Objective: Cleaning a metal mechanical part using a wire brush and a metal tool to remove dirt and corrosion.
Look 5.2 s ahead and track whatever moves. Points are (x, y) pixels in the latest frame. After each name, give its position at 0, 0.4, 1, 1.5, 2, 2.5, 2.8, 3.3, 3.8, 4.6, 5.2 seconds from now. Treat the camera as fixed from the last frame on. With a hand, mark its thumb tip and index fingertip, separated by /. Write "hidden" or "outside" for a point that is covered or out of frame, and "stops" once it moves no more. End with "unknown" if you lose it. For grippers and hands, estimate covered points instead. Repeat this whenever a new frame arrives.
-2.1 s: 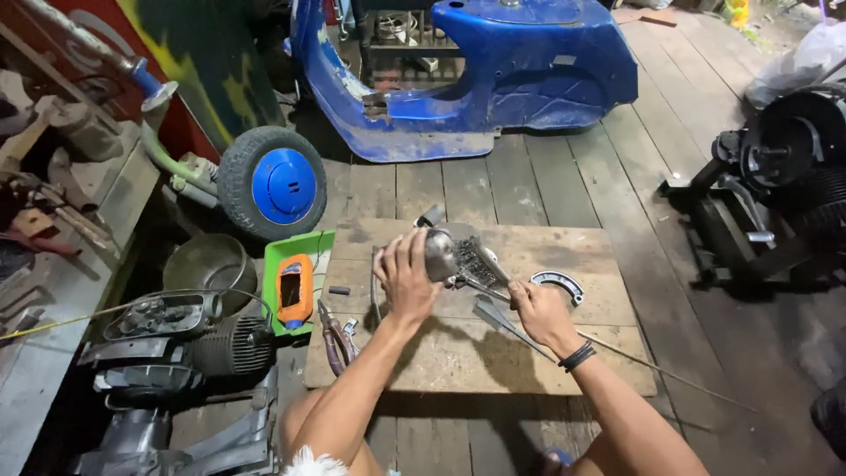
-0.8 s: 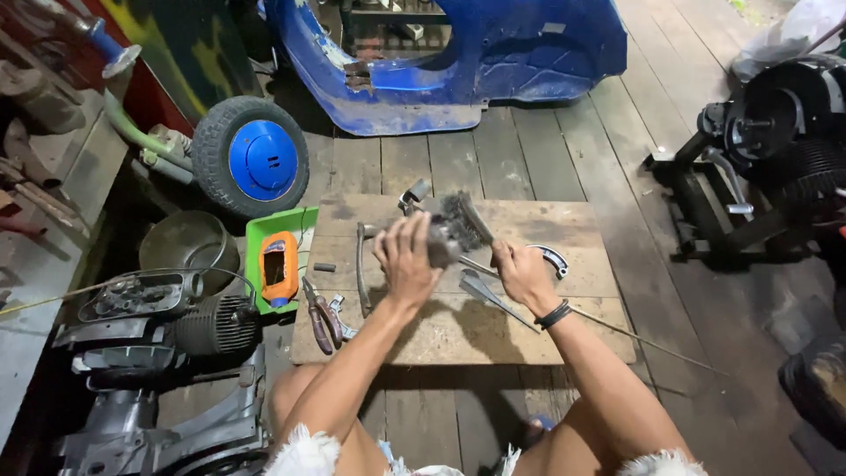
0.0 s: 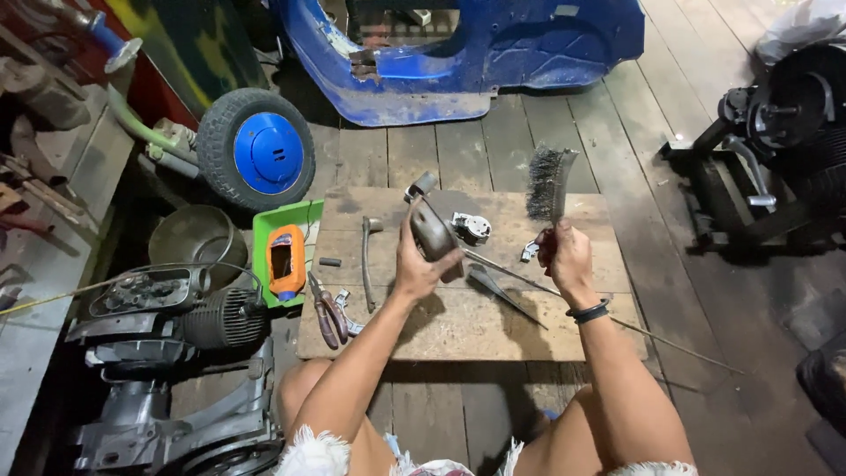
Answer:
gray metal cover: (431, 233) (425, 246) (433, 249) (437, 251) (424, 245) (420, 243) (418, 241) (430, 252) (426, 249) (424, 257) (435, 260)
wire brush with red handle: (554, 192) (551, 191) (545, 186) (535, 190) (489, 213) (483, 214) (477, 212) (439, 236) (446, 204) (428, 234) (438, 237)
left hand: (472, 257)/(422, 200) (389, 222)/(410, 207) (395, 217)/(424, 209) (400, 225)/(424, 223) (378, 221)/(411, 216) (370, 222)/(400, 208) (375, 214)/(401, 208) (404, 221)/(419, 222) (385, 218)/(410, 221) (394, 223)/(415, 236) (399, 228)/(420, 232)
right hand: (564, 214)/(540, 243) (561, 216)/(537, 243) (534, 228)/(541, 234) (528, 230)/(543, 234) (519, 237)/(516, 247) (512, 237)/(507, 252) (500, 254)/(498, 225) (467, 273)/(457, 249) (475, 256)/(467, 223) (460, 271)/(448, 244) (470, 270)/(460, 247)

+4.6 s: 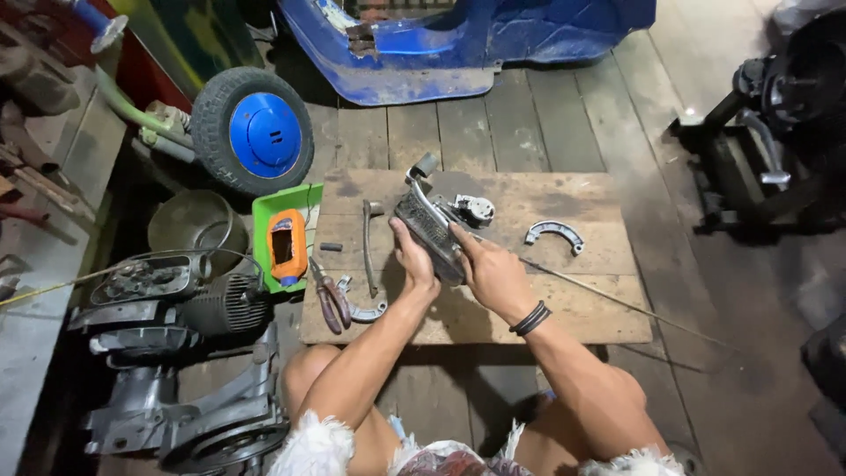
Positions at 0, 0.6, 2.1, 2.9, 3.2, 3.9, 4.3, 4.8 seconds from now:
gray metal cover: (427, 242) (438, 245) (432, 244) (431, 239) (416, 227) (409, 224) (420, 223) (418, 223)
wire brush with red handle: (431, 218) (441, 222) (434, 217) (434, 214) (442, 201) (458, 184) (486, 174) (544, 153)
left hand: (397, 207)/(417, 220) (401, 212)/(422, 216) (395, 210)/(418, 215) (393, 203)/(416, 214) (379, 190)/(402, 200) (368, 190)/(394, 196) (380, 187)/(400, 194) (366, 194)/(401, 186)
right hand: (464, 256)/(451, 229) (473, 255)/(464, 231) (466, 255)/(458, 232) (467, 248)/(457, 223) (482, 246)/(471, 220) (492, 234)/(483, 199) (516, 228)/(509, 202) (555, 206)/(564, 174)

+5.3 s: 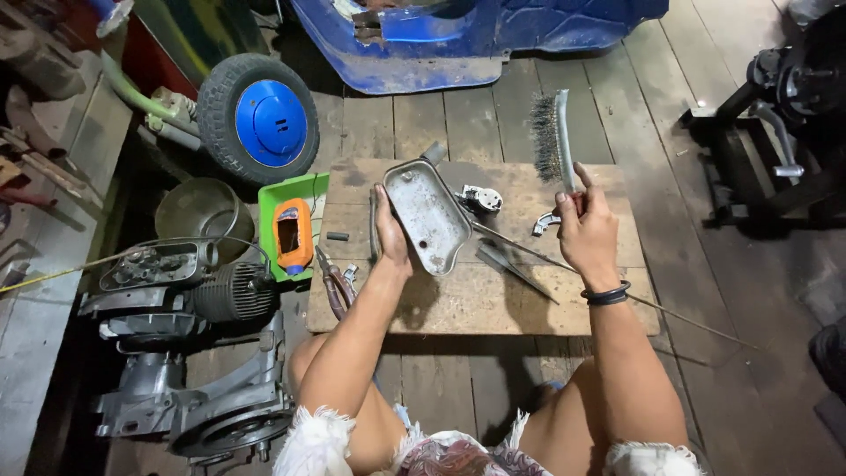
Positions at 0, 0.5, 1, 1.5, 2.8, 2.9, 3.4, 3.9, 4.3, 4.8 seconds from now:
gray metal cover: (427, 216) (431, 218) (402, 206) (407, 199) (424, 215) (415, 208) (429, 216) stops
wire brush with red handle: (556, 143) (552, 142) (430, 241) (419, 224) (430, 196) (422, 202) (436, 199) stops
left hand: (380, 190)/(404, 181) (386, 185)/(416, 175) (344, 177)/(393, 164) (347, 180)/(399, 166) (372, 183)/(409, 178) (358, 176)/(399, 170) (385, 178)/(411, 179) (372, 162)/(397, 172) (374, 173)/(405, 177) (378, 180)/(412, 183)
right hand: (564, 198)/(576, 167) (559, 196)/(574, 168) (480, 271)/(465, 250) (460, 266)/(449, 241) (470, 244)/(460, 221) (471, 252)/(461, 229) (472, 237)/(463, 214) (467, 247)/(459, 225) (468, 240)/(460, 220) (469, 236)/(462, 214)

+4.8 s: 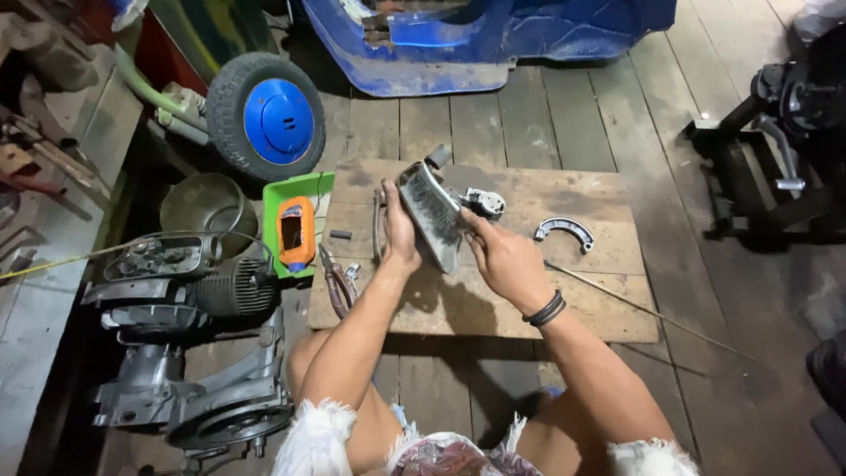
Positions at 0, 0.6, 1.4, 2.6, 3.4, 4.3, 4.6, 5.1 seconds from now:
gray metal cover: (427, 219) (437, 226) (441, 230) (441, 197) stops
wire brush with red handle: (435, 198) (441, 203) (444, 204) (486, 202) (503, 181) (463, 199) (471, 193) (474, 190)
left hand: (384, 182)/(417, 186) (395, 188)/(422, 192) (405, 173)/(409, 193) (462, 205)/(435, 175) (460, 206)/(428, 179) (462, 206)/(418, 171) stops
right hand: (473, 240)/(466, 218) (472, 245)/(465, 224) (477, 243)/(468, 218) (519, 235)/(511, 222) (533, 215)/(527, 205) (494, 246)/(489, 227) (503, 240)/(497, 220) (508, 238)/(502, 216)

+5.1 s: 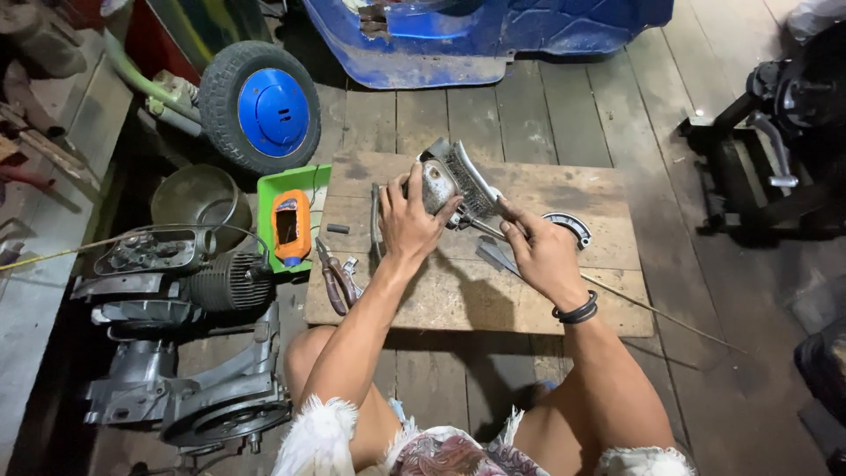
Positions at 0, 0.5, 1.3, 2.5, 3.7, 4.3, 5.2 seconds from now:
gray metal cover: (435, 186) (419, 180) (421, 179) (417, 212) (413, 203) (415, 208) (411, 201)
wire brush with red handle: (475, 181) (509, 159) (470, 186) (541, 143) (584, 137) (458, 198) (426, 197)
left hand: (463, 200)/(422, 165) (445, 187)/(409, 160) (450, 193)/(408, 153) (429, 178)/(410, 170) (366, 166)/(393, 157) (377, 144)/(377, 168) (369, 154)/(392, 164)
right hand: (508, 230)/(502, 208) (536, 211)/(536, 184) (506, 230)/(506, 212) (562, 205)/(568, 181) (594, 186)/(594, 176) (505, 238)/(498, 214) (469, 245)/(460, 225)

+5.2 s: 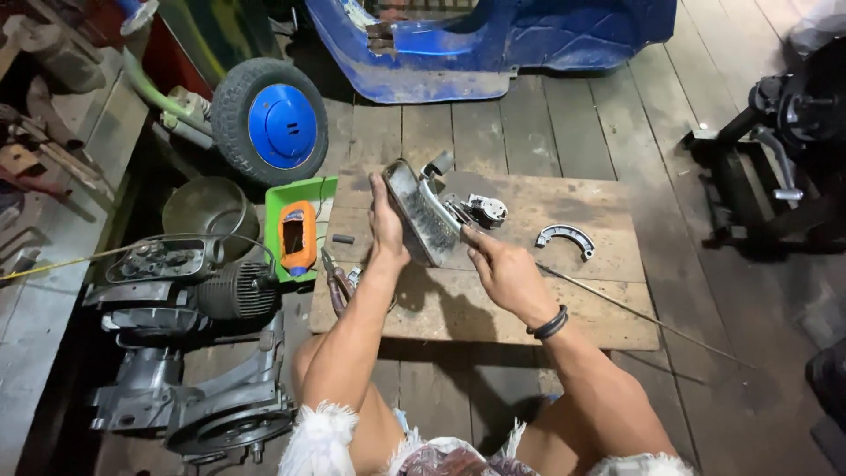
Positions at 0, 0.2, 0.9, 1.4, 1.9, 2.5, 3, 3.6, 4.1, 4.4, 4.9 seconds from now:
gray metal cover: (418, 214) (423, 217) (430, 225) (424, 219) (398, 208) (404, 213) (408, 217) (384, 212) (365, 207) (357, 205) (446, 250)
wire brush with red handle: (432, 210) (437, 206) (436, 204) (436, 208) (572, 153) (505, 180) (485, 184) (452, 230) (446, 246) (492, 215) (488, 202)
left hand: (377, 168)/(399, 178) (383, 171)/(409, 181) (408, 174)/(396, 193) (393, 178)/(406, 187) (344, 180)/(374, 169) (352, 180)/(383, 169) (363, 181)/(389, 174) (334, 184)/(363, 173) (308, 184)/(339, 169) (294, 183)/(315, 165) (440, 204)/(416, 206)
right hand: (474, 257)/(465, 237) (475, 251)/(466, 233) (473, 245)/(466, 226) (473, 253)/(466, 235) (573, 207)/(572, 203) (538, 220)/(525, 242) (512, 235)/(510, 221) (493, 268)/(502, 248) (497, 279)/(500, 260) (524, 258)/(525, 241) (508, 246)/(507, 249)

